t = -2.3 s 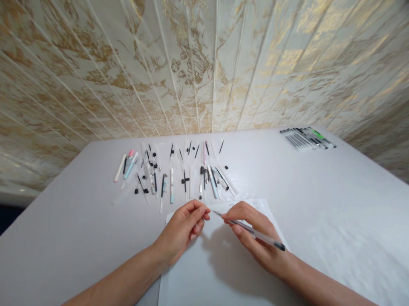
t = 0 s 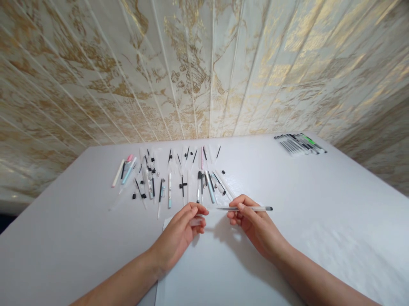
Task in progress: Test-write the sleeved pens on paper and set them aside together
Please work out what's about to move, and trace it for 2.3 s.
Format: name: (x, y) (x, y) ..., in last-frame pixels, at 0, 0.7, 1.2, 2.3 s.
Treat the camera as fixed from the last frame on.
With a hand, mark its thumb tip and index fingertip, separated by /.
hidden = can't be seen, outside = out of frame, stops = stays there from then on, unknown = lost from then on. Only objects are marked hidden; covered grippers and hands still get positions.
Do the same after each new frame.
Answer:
clear gel pen with black end: (245, 209) (243, 208) (238, 213) (236, 218)
clear pen cap: (196, 222) (203, 213) (204, 216) (210, 225)
left hand: (199, 207)/(204, 212) (206, 213)/(210, 216) (206, 215)/(212, 211) (212, 225)/(219, 232)
right hand: (238, 202)/(233, 208) (242, 202)/(229, 206) (233, 209)/(230, 213) (229, 211)/(228, 219)

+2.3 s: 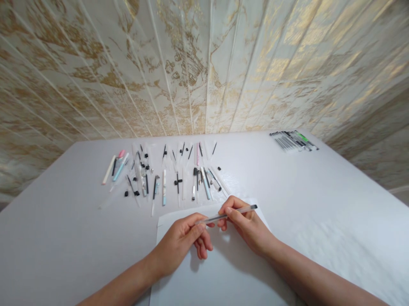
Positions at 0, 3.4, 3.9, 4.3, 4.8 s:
clear gel pen with black end: (230, 214) (287, 149) hidden hidden hidden
right hand: (223, 208)/(222, 216) (285, 151)/(284, 148) (285, 150)/(284, 149) (254, 158)/(253, 159) (216, 150)/(214, 148)

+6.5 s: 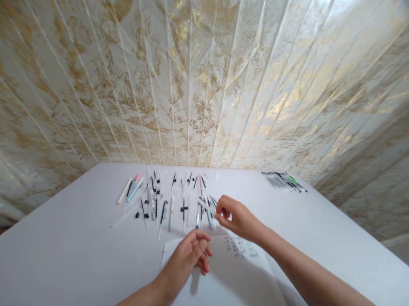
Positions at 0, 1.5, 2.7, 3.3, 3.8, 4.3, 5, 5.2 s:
black ink refill: hidden (223, 214) (211, 226) (199, 230) (196, 232) (193, 233) stops
left hand: (207, 238)/(211, 243) (195, 222)/(206, 223) (197, 222)/(207, 224) (197, 222)/(207, 223) (197, 223)/(209, 224) (198, 224)/(210, 226) stops
right hand: (217, 214)/(219, 215) (233, 207)/(230, 211) (229, 212)/(229, 213) (223, 219)/(228, 224) (223, 220)/(226, 224) (218, 225)/(222, 233) (223, 220)/(226, 225) (229, 203)/(228, 204)

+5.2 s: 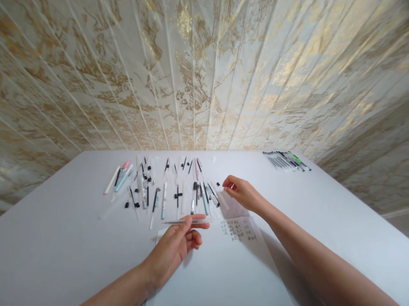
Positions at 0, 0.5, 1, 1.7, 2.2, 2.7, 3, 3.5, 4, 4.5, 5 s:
black pen end plug: (218, 184) hidden hidden (213, 216) (214, 216) (213, 218) (213, 220) stops
right hand: (226, 188)/(224, 189) (224, 184)/(222, 184) (230, 190)/(226, 190) (213, 216)/(215, 216) (213, 218)/(216, 217) (216, 220)/(214, 220) (215, 218)/(216, 228) (216, 217)/(220, 230) (214, 220)/(219, 232) (213, 223)/(220, 231) (212, 222)/(220, 232)

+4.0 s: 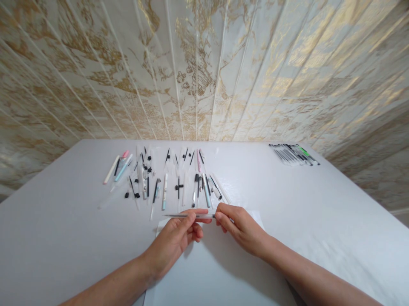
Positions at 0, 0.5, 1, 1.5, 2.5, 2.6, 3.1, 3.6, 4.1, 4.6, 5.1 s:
black ink refill: (187, 216) (186, 216) (186, 216) (186, 216) (186, 217) (186, 216) (186, 215) (185, 214) (185, 216) (191, 213) (198, 206)
clear pen barrel: (191, 216) (191, 216) (191, 216) (191, 216) (191, 217) (191, 216) (190, 215) (190, 215) (189, 216) (196, 213) (203, 207)
left hand: (196, 211)/(208, 211) (196, 210)/(208, 210) (197, 211)/(208, 211) (196, 210)/(207, 211) (197, 211)/(209, 212) (196, 210)/(208, 211) (196, 210)/(208, 211) (195, 210)/(207, 211) (195, 211)/(209, 212) (191, 207)/(204, 207) (191, 206)/(196, 207)
right hand: (216, 213)/(221, 225) (214, 216)/(222, 225) (213, 215)/(221, 226) (217, 209)/(221, 228) (214, 212)/(221, 227) (216, 211)/(220, 227) (215, 217)/(221, 226) (212, 218)/(219, 227) (212, 217)/(219, 232) (214, 216)/(222, 227) (220, 208)/(227, 219)

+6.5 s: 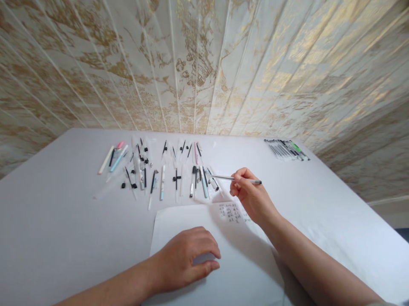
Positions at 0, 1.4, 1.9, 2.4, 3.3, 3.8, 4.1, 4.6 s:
black ink refill: (231, 178) (248, 222) stops
clear pen barrel: (235, 178) (251, 223) stops
black pen end plug: (258, 182) (272, 227) stops
left hand: (220, 265)/(229, 265) (217, 262)/(199, 267) (217, 258)/(194, 265) (217, 257)/(195, 268) (217, 259)/(196, 269) (217, 258)/(196, 270) (217, 259)/(196, 267) (217, 258)/(196, 266)
right hand: (235, 176)/(238, 181) (228, 216)/(234, 222) stops

